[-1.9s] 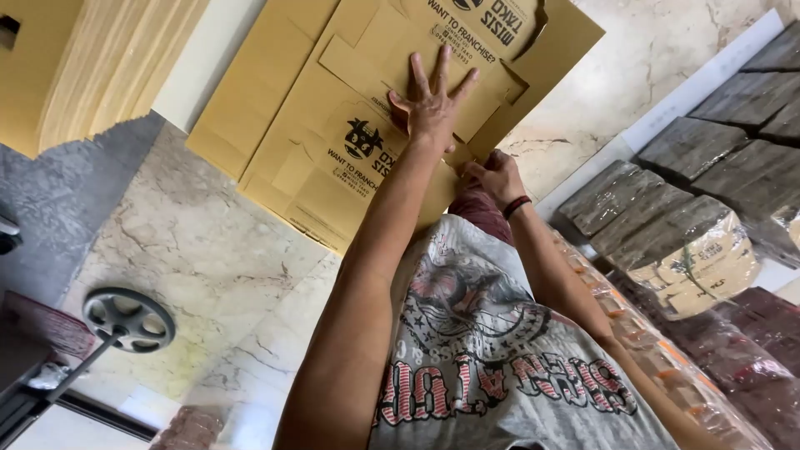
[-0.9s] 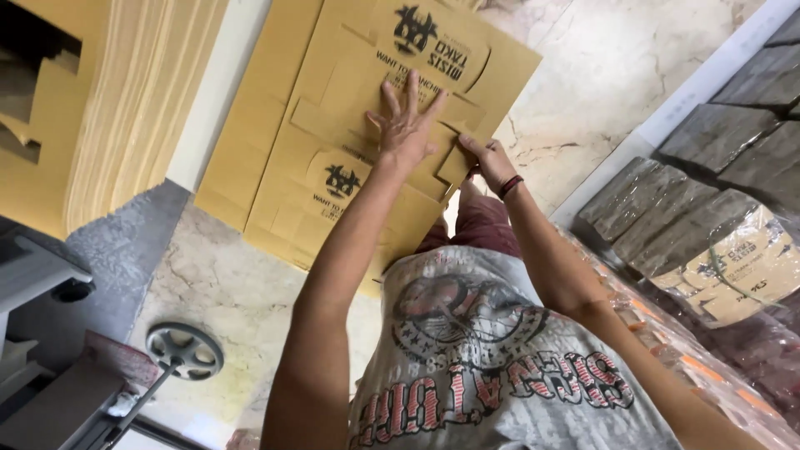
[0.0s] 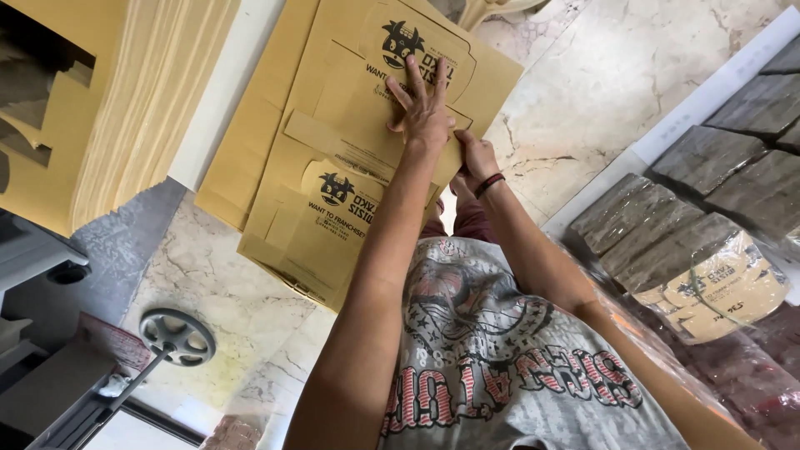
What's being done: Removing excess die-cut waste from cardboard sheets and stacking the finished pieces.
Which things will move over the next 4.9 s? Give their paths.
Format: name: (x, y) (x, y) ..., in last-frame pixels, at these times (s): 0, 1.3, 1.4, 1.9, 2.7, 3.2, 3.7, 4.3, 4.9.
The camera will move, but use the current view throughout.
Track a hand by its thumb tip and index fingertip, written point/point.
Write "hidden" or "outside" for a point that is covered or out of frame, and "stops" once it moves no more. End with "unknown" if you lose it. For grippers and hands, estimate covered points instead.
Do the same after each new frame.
die-cut cardboard sheet with waste border: (372, 150) (363, 173) (361, 173) (346, 174) (353, 184) (359, 180) (347, 189) (374, 174) (423, 204)
left hand: (440, 118)/(439, 57) (278, 208)/(257, 185) (283, 217)/(260, 191) (363, 280)/(345, 233) (389, 243)/(359, 196) (387, 239)/(372, 191) (365, 229)/(372, 190) (323, 101)/(283, 73) (364, 157)/(362, 136)
right hand: (456, 130)/(452, 137) (364, 285)/(370, 290) (373, 292)/(377, 288) (377, 292)/(385, 296) (388, 247)/(395, 254) (392, 247)/(389, 246) (387, 257)/(393, 276) (370, 279)/(374, 275) (450, 304)/(473, 290)

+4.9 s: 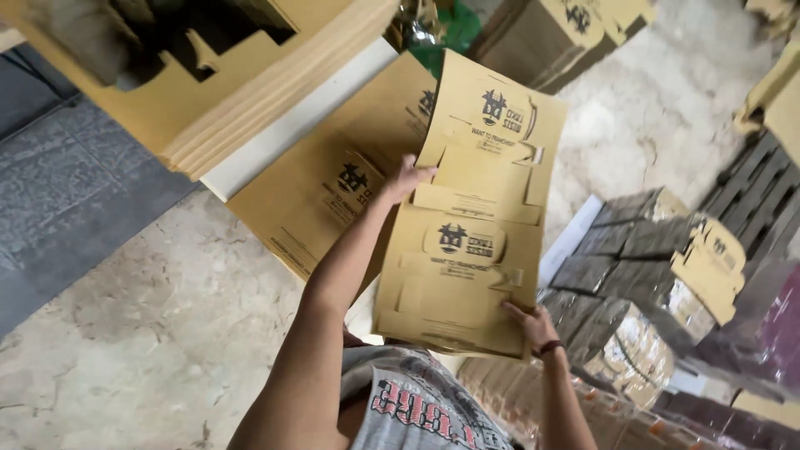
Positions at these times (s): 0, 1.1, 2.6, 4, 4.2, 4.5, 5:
die-cut cardboard sheet with waste border: (472, 210) (353, 223) (345, 241) (352, 234) (359, 233) (351, 232) (359, 221)
left hand: (434, 169)/(423, 163) (436, 251)/(433, 255) (437, 181)/(457, 147) (409, 178)/(440, 166) (426, 189)/(450, 163) (412, 173)/(446, 163) (388, 186)/(418, 158)
right hand: (492, 304)/(502, 300) (487, 144)/(495, 149) (510, 160)/(495, 181) (456, 183)/(459, 193) (462, 176)/(460, 183) (458, 194)/(449, 202) (444, 212)/(435, 224)

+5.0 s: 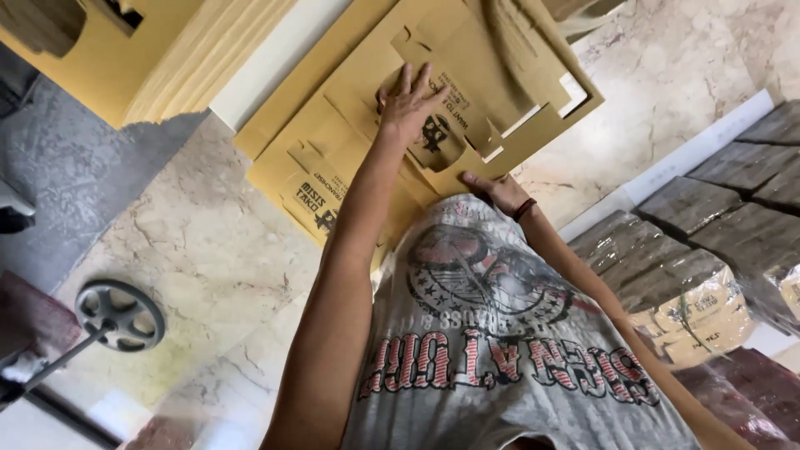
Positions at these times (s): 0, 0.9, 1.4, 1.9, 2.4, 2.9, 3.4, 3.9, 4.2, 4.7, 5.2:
die-cut cardboard sheet with waste border: (406, 125) (390, 130) (370, 145) (367, 143) (382, 136) (375, 136) (375, 136) (375, 136) (375, 136) (375, 136) (407, 107)
printed cardboard box blanks: hidden hidden (476, 61) (513, 45) outside outside outside outside outside outside hidden
left hand: (403, 129)/(449, 88) (553, 136)/(555, 112) (563, 134)/(551, 127) (559, 140)/(546, 135) (573, 130)/(572, 84) outside outside outside outside outside (368, 246)/(354, 247)
right hand: (464, 176)/(459, 179) (605, 68)/(590, 86) (549, 72)/(562, 85) (575, 64)/(592, 79) outside outside outside outside outside outside (514, 140)/(506, 162)

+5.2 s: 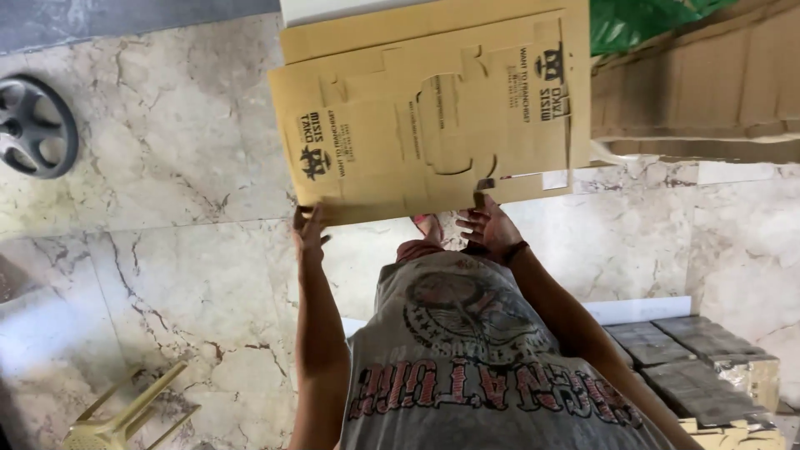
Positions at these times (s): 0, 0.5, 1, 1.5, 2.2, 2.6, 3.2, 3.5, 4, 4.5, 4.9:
die-cut cardboard sheet with waste border: (425, 119) (446, 125) (444, 129) (429, 127) (436, 159) (443, 148) (437, 139) (441, 117) (425, 114) (441, 116) (441, 102)
left hand: (317, 200)/(304, 195) (322, 214)/(304, 196) (426, 179)/(401, 128) (383, 172)/(390, 130) (348, 171)/(396, 148) (348, 152)/(400, 157) (364, 200)/(369, 148) (372, 213)/(368, 162) (352, 181)/(318, 152) (321, 177)/(318, 179) (304, 156)/(304, 156)
right hand: (487, 190)/(471, 205) (449, 187)/(456, 182) (448, 191)/(457, 178) (453, 187)/(437, 205) (366, 196)/(367, 198) (366, 191)/(376, 196) (358, 185)/(366, 204) (377, 196)/(369, 216) (564, 136)/(579, 140) (588, 137)/(606, 132) (623, 72)/(628, 72)

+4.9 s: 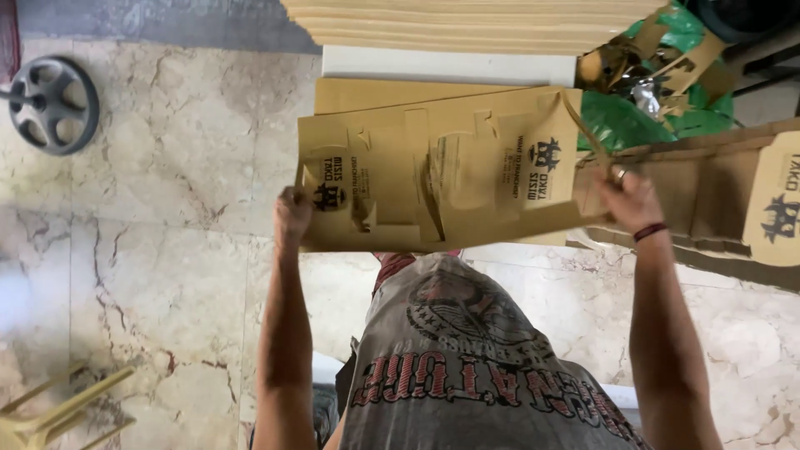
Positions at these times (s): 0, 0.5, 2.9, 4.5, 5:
die-cut cardboard sheet with waste border: (440, 169) (450, 193) outside hidden outside
left hand: (308, 194)/(309, 193) (320, 213)/(321, 202) outside unknown
right hand: (591, 181)/(596, 181) (615, 204)/(615, 190) outside unknown

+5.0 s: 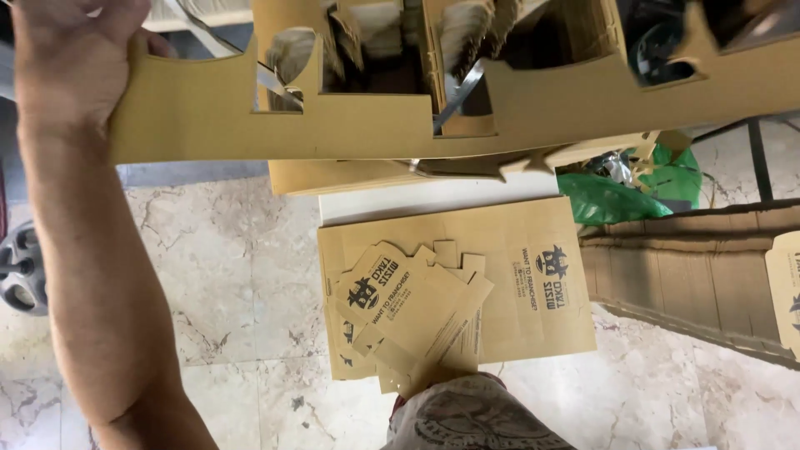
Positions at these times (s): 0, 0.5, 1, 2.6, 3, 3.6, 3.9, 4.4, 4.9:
die-cut cardboard sheet with waste border: (444, 94) (454, 73) (442, 118) (466, 65) (457, 89) (436, 94) (436, 94) (436, 94) hidden
printed cardboard box blanks: (406, 312) (406, 312) (406, 312) (406, 312) (406, 312) (406, 312) (406, 312) (406, 312) (427, 312)
left hand: outside (181, 36)/(188, 36) (271, 114)/(264, 117) outside (239, 60)/(232, 43) (340, 166)/(293, 76) (332, 207)/(327, 129) (367, 216)/(325, 177) (402, 339)/(372, 310)

